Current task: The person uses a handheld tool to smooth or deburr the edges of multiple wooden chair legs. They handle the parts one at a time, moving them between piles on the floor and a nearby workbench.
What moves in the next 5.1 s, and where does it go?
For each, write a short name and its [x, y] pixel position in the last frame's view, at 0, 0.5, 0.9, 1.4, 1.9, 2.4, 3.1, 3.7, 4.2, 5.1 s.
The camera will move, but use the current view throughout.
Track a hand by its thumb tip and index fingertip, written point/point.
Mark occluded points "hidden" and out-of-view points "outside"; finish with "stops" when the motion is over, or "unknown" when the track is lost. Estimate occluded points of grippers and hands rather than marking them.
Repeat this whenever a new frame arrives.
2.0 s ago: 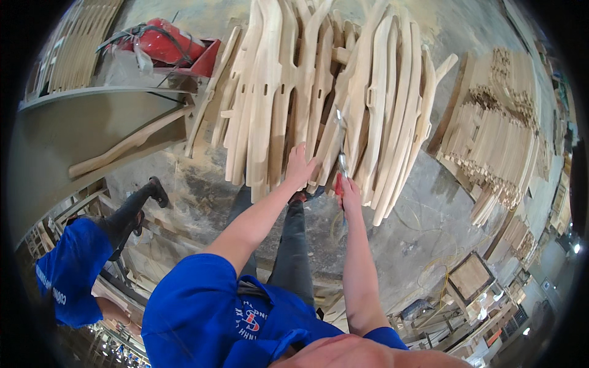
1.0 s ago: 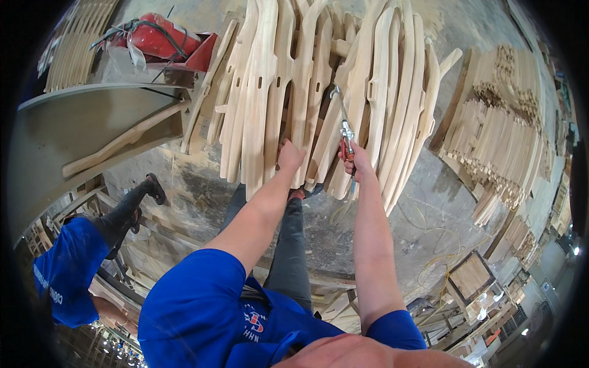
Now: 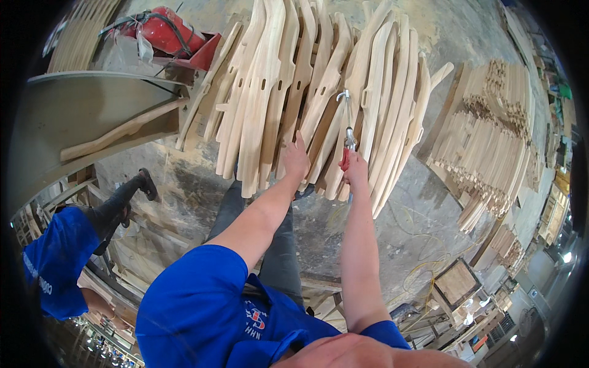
red-handled metal air tool: [350, 138] [344, 154] [325, 129] [333, 121] [345, 152] [352, 192] [349, 156] [347, 167] [344, 151] [368, 185]
curved wooden chair leg: [301, 83] [298, 85] [284, 101] [283, 104] [299, 88] [299, 88] [299, 88] hidden hidden hidden
curved wooden chair leg: [356, 78] [356, 78] [356, 78] [356, 78] [356, 78] [356, 78] [336, 95] [314, 87] [310, 85] [295, 85]
left hand: [300, 154]/[296, 131] [297, 152]/[281, 144] [287, 157]/[285, 161] [284, 156]/[283, 162] [308, 169]/[298, 156] [306, 162]/[293, 155] [335, 162]/[323, 152] [316, 156]/[299, 147] [291, 144]/[302, 156] [355, 172]/[342, 160]
right hand: [350, 151]/[344, 154] [345, 163]/[336, 169] [336, 139]/[326, 146] [341, 127]/[333, 135] [348, 162]/[338, 170] [352, 206]/[341, 205] [349, 175]/[345, 173] [351, 185]/[346, 184] [347, 163]/[338, 169] [371, 199]/[361, 198]

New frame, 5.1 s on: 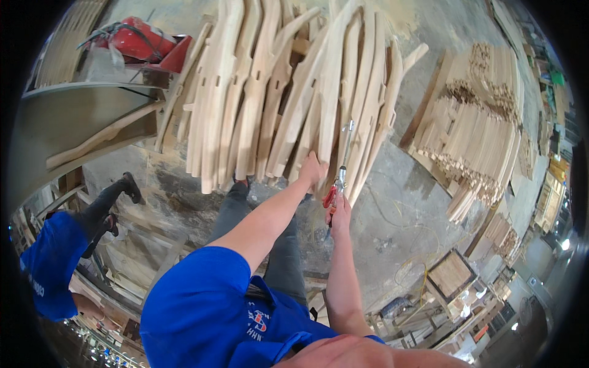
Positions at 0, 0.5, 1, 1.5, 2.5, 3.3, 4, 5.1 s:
red-handled metal air tool: [341, 177] [326, 150] [340, 147] [345, 153] [341, 132] [311, 118] [347, 198] [299, 126]
curved wooden chair leg: [329, 83] [284, 70] [260, 71] stops
curved wooden chair leg: hidden [333, 90] [333, 90] [325, 91] [314, 80] [303, 84] [321, 86] [303, 88]
left hand: [329, 164]/[316, 152] [277, 149]/[264, 138] [306, 172]/[295, 154] [313, 159]/[299, 160] [287, 165]/[279, 153] [279, 158]/[272, 153] [304, 158]/[292, 156] [277, 175]/[267, 167]
right hand: [343, 191]/[333, 191] [325, 165]/[321, 167] [337, 157]/[330, 162] [348, 166]/[336, 169] [349, 144]/[338, 148] [309, 130]/[309, 138] [346, 213]/[339, 212] [299, 138]/[299, 147]

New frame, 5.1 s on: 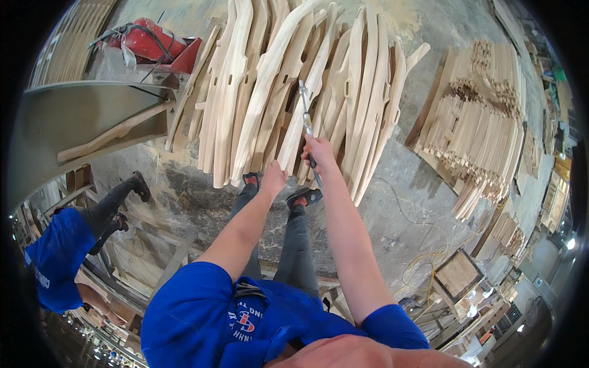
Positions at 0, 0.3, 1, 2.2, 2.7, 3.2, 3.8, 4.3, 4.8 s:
red-handled metal air tool: [307, 123] [292, 117] [298, 121] [331, 123] [315, 120] [332, 124] [343, 159] [340, 158] [337, 141]
curved wooden chair leg: [311, 85] [311, 87] [311, 87] [311, 87] [311, 87] [311, 87] [311, 87] [325, 88] [321, 85]
curved wooden chair leg: hidden hidden hidden [329, 102] [316, 92] [333, 99] [331, 96] [333, 104] [333, 104]
left hand: [287, 172]/[277, 164] [271, 188]/[267, 178] [253, 192]/[253, 184] [317, 164]/[305, 159] [318, 162]/[304, 159] [317, 163]/[304, 159] [325, 166]/[325, 163] [279, 178]/[271, 167] [276, 159]/[266, 149]
right hand: [308, 135]/[308, 143] [291, 126]/[298, 135] [297, 135]/[309, 135] [331, 138]/[333, 144] [319, 136]/[323, 142] [323, 133]/[325, 141] [344, 169]/[339, 175] [344, 174]/[335, 175] [341, 149]/[329, 155]

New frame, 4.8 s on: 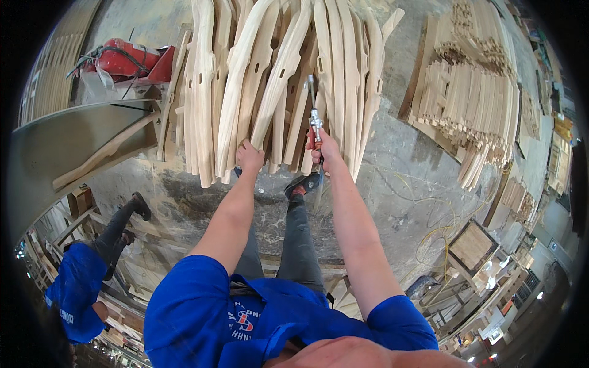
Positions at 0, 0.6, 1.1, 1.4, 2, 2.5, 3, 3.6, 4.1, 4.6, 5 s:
red-handled metal air tool: [316, 121] [325, 138] [333, 155] [328, 134] [314, 134] [340, 152] [342, 176] [343, 141] [344, 138] [332, 127] [331, 112]
curved wooden chair leg: hidden [296, 84] [299, 82] [286, 94] [275, 81] [226, 68] [250, 61] stops
curved wooden chair leg: [324, 64] [324, 64] [324, 64] [324, 64] [324, 64] [324, 64] [303, 63] [269, 66] stops
left hand: [260, 151]/[248, 142] [304, 138]/[288, 127] [285, 163]/[275, 151] [265, 188]/[258, 175] [266, 187]/[257, 174] [234, 137]/[219, 121] [319, 103]/[304, 107] [237, 91]/[229, 88] [305, 139]/[286, 131] [289, 140]/[279, 130] [281, 140]/[278, 120]
right hand: [321, 129]/[310, 137] [333, 150]/[324, 156] [336, 168]/[324, 171] [331, 146]/[322, 150] [317, 144]/[315, 152] [342, 165]/[333, 171] [346, 191]/[336, 195] [347, 153]/[337, 159] [350, 146]/[342, 155] [340, 136]/[333, 147] [340, 119]/[337, 132]

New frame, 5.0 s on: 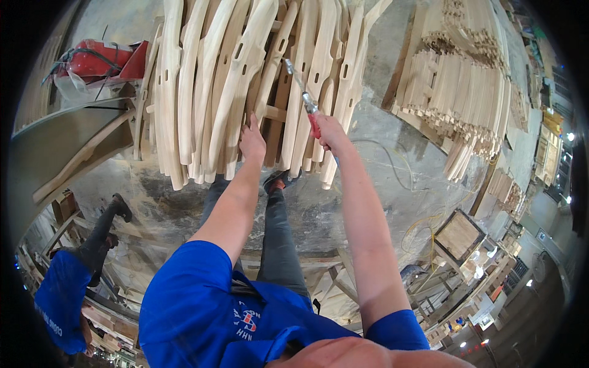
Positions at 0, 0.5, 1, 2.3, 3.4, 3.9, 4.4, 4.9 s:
red-handled metal air tool: [309, 103] [336, 122] [350, 132] [321, 90] [342, 164] [337, 139] [344, 146] [309, 135]
curved wooden chair leg: [272, 63] [286, 69] [307, 71] [284, 42] [309, 67] [303, 71] [308, 69] [282, 64]
left hand: [257, 134]/[253, 113] [288, 131]/[285, 134] [303, 154]/[283, 130] [250, 125]/[248, 109] [274, 143]/[267, 116] [294, 127]/[276, 111] [316, 131]/[295, 116] [279, 135]/[270, 124]
right hand: [319, 111]/[316, 125] [345, 137]/[331, 144] [356, 145]/[345, 151] [325, 98]/[317, 114] [349, 176]/[338, 184] [341, 156]/[332, 158] [344, 163]/[338, 165] [307, 149]/[307, 153]

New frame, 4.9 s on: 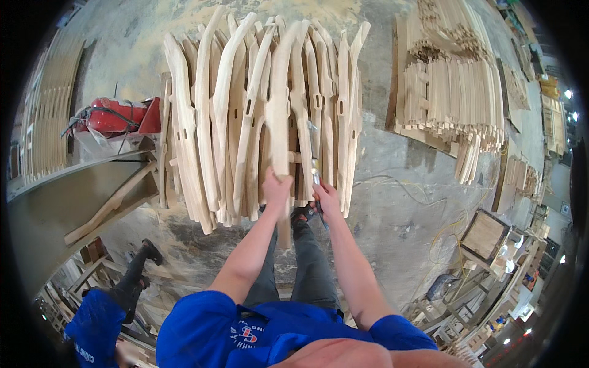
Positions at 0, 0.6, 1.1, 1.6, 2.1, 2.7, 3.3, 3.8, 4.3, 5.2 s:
red-handled metal air tool: [315, 171] [309, 159] [309, 138] [328, 163] [330, 146] [339, 148] [343, 138] [340, 137] [354, 139] [345, 124]
curved wooden chair leg: [278, 110] [242, 109] [256, 113] [256, 113] [256, 113] [256, 113] [256, 113] [256, 113] [256, 113] hidden
curved wooden chair leg: [299, 99] [299, 99] [299, 99] [292, 105] [305, 101] [303, 101] [294, 101] [293, 98] [284, 106] [235, 128]
left hand: [288, 175]/[278, 167] [261, 179]/[250, 164] [266, 217]/[265, 209] [317, 183]/[309, 178] [300, 184]/[288, 175] [288, 189]/[281, 166] [280, 190]/[278, 165] [283, 191]/[279, 165] [283, 197]/[270, 189] [240, 229]/[234, 220]
right hand: [315, 183]/[316, 187] [304, 169]/[306, 174] [305, 147]/[309, 154] [335, 174]/[331, 180] [332, 158]/[332, 169] [345, 153]/[338, 162] [351, 138]/[344, 152] [351, 140]/[344, 153] [359, 144]/[356, 157] [354, 123]/[354, 139]

